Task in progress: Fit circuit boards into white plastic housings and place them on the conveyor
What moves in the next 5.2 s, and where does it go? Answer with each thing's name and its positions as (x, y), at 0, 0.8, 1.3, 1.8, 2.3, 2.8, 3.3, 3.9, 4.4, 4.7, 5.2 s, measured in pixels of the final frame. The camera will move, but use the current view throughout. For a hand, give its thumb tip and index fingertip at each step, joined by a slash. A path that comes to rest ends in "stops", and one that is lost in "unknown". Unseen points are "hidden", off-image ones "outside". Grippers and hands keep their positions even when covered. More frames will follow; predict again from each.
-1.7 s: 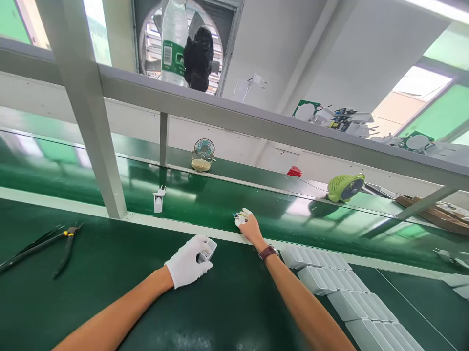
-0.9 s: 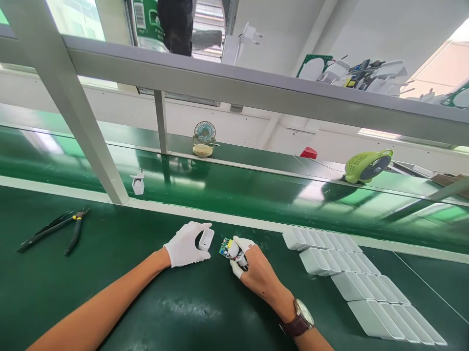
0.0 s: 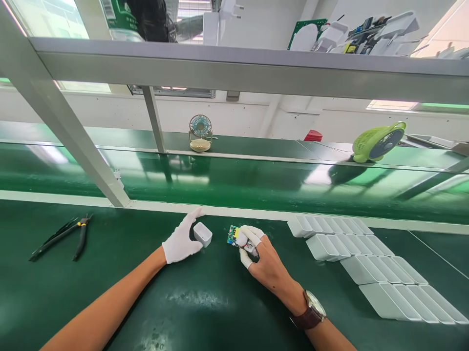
white plastic housing: (203, 234) (209, 246) (210, 251) stops
circuit board with white plug cap: (240, 239) (230, 248) (225, 256) stops
left hand: (197, 241)/(201, 209) (208, 248)/(210, 215) (208, 256)/(217, 238) (215, 257)/(221, 242) (215, 257)/(220, 250) (214, 257)/(221, 240) (216, 257)/(221, 240) (218, 258)/(223, 243) (219, 257)/(220, 256) (218, 258)/(218, 256) (218, 257)/(222, 251)
right hand: (247, 246)/(239, 231) (236, 258)/(234, 240) (231, 266)/(228, 244) stops

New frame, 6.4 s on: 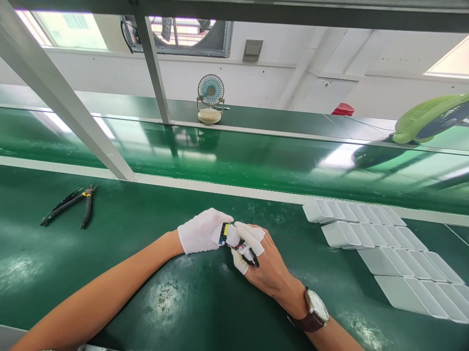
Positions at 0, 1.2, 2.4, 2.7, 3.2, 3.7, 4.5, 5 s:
white plastic housing: (218, 234) (217, 236) (215, 234) (211, 238) (209, 234) (221, 233) (225, 230) (231, 232)
left hand: (222, 236)/(222, 235) (228, 239)/(226, 234) (223, 220)/(222, 214) (220, 216)/(222, 214) (209, 204)/(218, 199) (216, 212)/(218, 209) (208, 201)/(215, 199) (232, 237)/(234, 214)
right hand: (239, 246)/(236, 227) (236, 268)/(242, 230) (228, 238)/(220, 221) (230, 239)/(218, 226) (228, 233)/(215, 222) (228, 233)/(218, 219) (232, 233)/(221, 223) (240, 220)/(229, 214)

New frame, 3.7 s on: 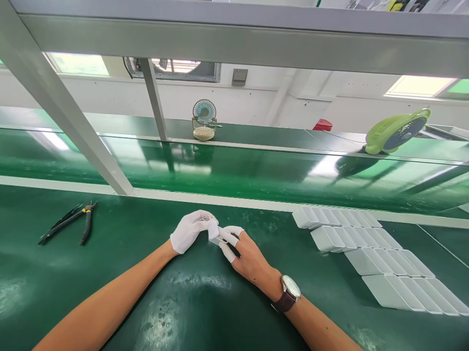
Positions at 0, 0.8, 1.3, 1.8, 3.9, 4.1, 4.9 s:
white plastic housing: (217, 237) (220, 235) (225, 236) (221, 230) (141, 165) stops
white plastic housing: (301, 217) (301, 217) (301, 217) (301, 217) (301, 217) (302, 216) (225, 215)
left hand: (213, 222)/(214, 219) (205, 211)/(211, 209) (228, 245)/(229, 223) (225, 249)/(224, 216) (303, 227)/(308, 217) (309, 229)/(306, 223) (232, 212)/(225, 200)
right hand: (224, 242)/(215, 228) (229, 241)/(218, 233) (235, 228)/(225, 224) (233, 230)/(229, 221) (219, 249)/(220, 246) (222, 249)/(219, 247) (215, 258)/(215, 256)

